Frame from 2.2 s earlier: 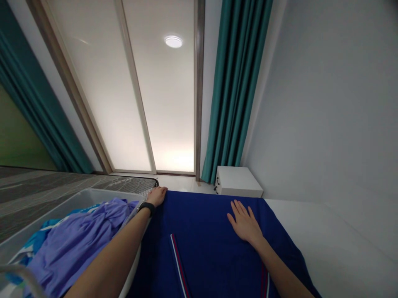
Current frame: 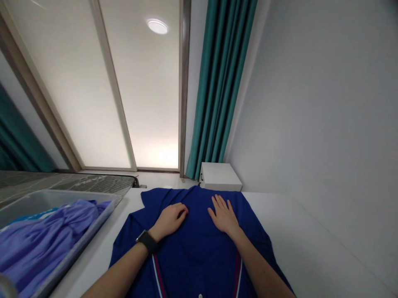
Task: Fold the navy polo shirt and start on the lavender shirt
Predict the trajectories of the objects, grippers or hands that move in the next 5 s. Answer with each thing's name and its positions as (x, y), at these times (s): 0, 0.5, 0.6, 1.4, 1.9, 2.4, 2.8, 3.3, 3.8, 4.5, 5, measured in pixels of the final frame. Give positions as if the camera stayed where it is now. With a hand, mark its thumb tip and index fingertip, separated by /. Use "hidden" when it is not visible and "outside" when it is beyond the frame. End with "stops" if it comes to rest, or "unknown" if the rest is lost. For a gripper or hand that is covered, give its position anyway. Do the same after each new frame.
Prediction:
left hand: (185, 211)/(188, 215) (185, 212)/(188, 215) (185, 212)/(188, 215) (185, 212)/(188, 215) (185, 212)/(188, 215) (180, 202)/(184, 204) (142, 194)/(140, 192) (145, 193)/(146, 193) (178, 207)/(181, 203) (177, 209)/(180, 205) (154, 183)/(158, 182)
right hand: (209, 208)/(212, 197) (239, 189)/(234, 187) (242, 190)/(238, 188) (238, 190)/(236, 192) (226, 224)/(224, 228) (208, 217)/(202, 212) (208, 217)/(201, 213) (208, 218)/(201, 213) (231, 200)/(226, 199) (234, 193)/(234, 193) (238, 189)/(240, 188)

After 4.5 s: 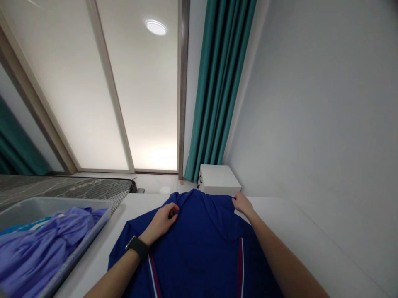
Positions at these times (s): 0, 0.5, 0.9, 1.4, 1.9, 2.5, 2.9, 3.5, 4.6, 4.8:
navy polo shirt: (194, 251) (196, 250) (195, 239) (195, 240) (195, 252) (195, 252) (195, 252) (195, 253) (197, 246) (197, 245)
left hand: (176, 215)/(179, 211) (152, 189)/(156, 188) (142, 164)/(143, 161) (140, 170)/(138, 167) (132, 204)/(133, 208) (131, 207)/(133, 207) (130, 209)/(131, 207) (133, 210)/(133, 209) (127, 206)/(134, 205) (127, 205)/(134, 203)
right hand: (234, 197)/(234, 197) (238, 193)/(240, 193) (246, 171)/(245, 170) (246, 175)/(246, 172) (255, 209)/(252, 210) (251, 207)/(248, 205) (251, 212)/(249, 208) (252, 215)/(248, 209) (138, 227)/(129, 217) (143, 220)/(135, 210)

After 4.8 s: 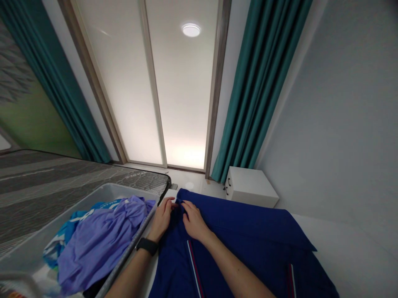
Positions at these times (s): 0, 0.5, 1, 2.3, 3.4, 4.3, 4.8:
navy polo shirt: (236, 255) (238, 253) (240, 252) (232, 258) (230, 259) (228, 255) (227, 253)
right hand: (184, 216)/(177, 206) (202, 200)/(196, 194) (188, 213)/(177, 204) (224, 224)/(216, 215) (305, 233)/(298, 223) (284, 208)/(286, 210) (283, 205)/(278, 202)

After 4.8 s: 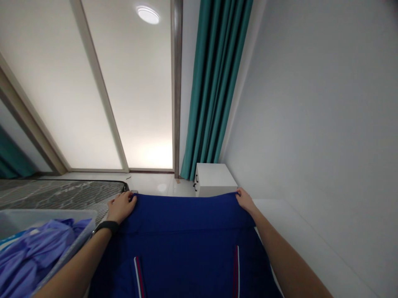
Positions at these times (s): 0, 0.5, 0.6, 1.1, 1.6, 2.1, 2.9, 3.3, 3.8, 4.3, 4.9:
navy polo shirt: (187, 255) (190, 256) (189, 257) (189, 257) (191, 259) (191, 272) outside outside outside outside (197, 286)
right hand: (237, 194)/(233, 192) (241, 191)/(239, 191) (242, 192)/(240, 192) (241, 194)/(241, 193) (244, 194)/(242, 193) (255, 196)/(253, 194) (278, 243)/(274, 239) (278, 265)/(277, 264) (281, 276)/(271, 263) (273, 272)/(267, 260) (261, 246)/(256, 233)

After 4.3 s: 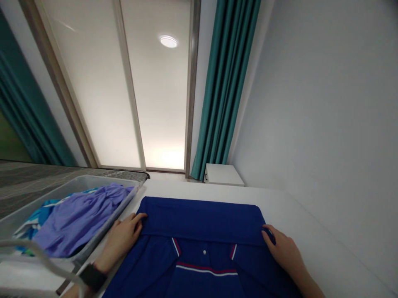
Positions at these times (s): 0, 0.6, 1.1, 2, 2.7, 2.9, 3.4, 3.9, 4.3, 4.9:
navy polo shirt: (203, 248) (206, 235) (206, 234) (206, 235) (201, 235) (201, 233) (203, 231) (202, 227) stops
left hand: (140, 222)/(146, 216) (151, 207)/(156, 203) (146, 205)/(150, 204) (146, 207)/(149, 207) (145, 201)/(151, 203) (146, 202)/(153, 202) (147, 199)/(152, 195) (153, 184)/(158, 187) (156, 188)/(156, 187) (153, 191)/(156, 187)
right hand: (264, 232)/(262, 227) (257, 216)/(255, 209) (264, 214)/(260, 210) (262, 214)/(260, 211) (162, 213)/(160, 209) (150, 214)/(155, 205) (168, 184)/(168, 188) (160, 187)/(160, 191) (150, 222)/(150, 212) (146, 230)/(146, 214)

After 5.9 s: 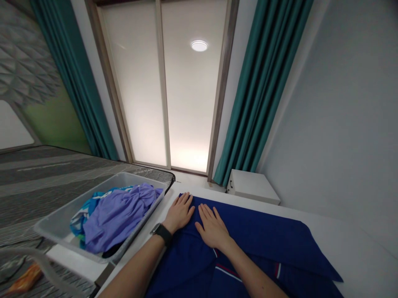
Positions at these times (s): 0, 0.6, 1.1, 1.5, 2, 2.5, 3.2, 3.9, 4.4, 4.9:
left hand: (193, 207)/(194, 197) (192, 208)/(191, 198) (192, 208)/(190, 197) (191, 206)/(190, 196) (206, 210)/(204, 197) (217, 223)/(217, 209) (256, 237)/(256, 225) (347, 283)/(333, 275) (329, 267)/(328, 272) (322, 260)/(328, 258)
right hand: (196, 223)/(198, 207) (206, 220)/(209, 206) (247, 225)/(250, 212) (248, 224)/(251, 212) (248, 224)/(251, 212) (247, 224)/(250, 211) (279, 228)/(269, 218) (334, 233)/(321, 227) stops

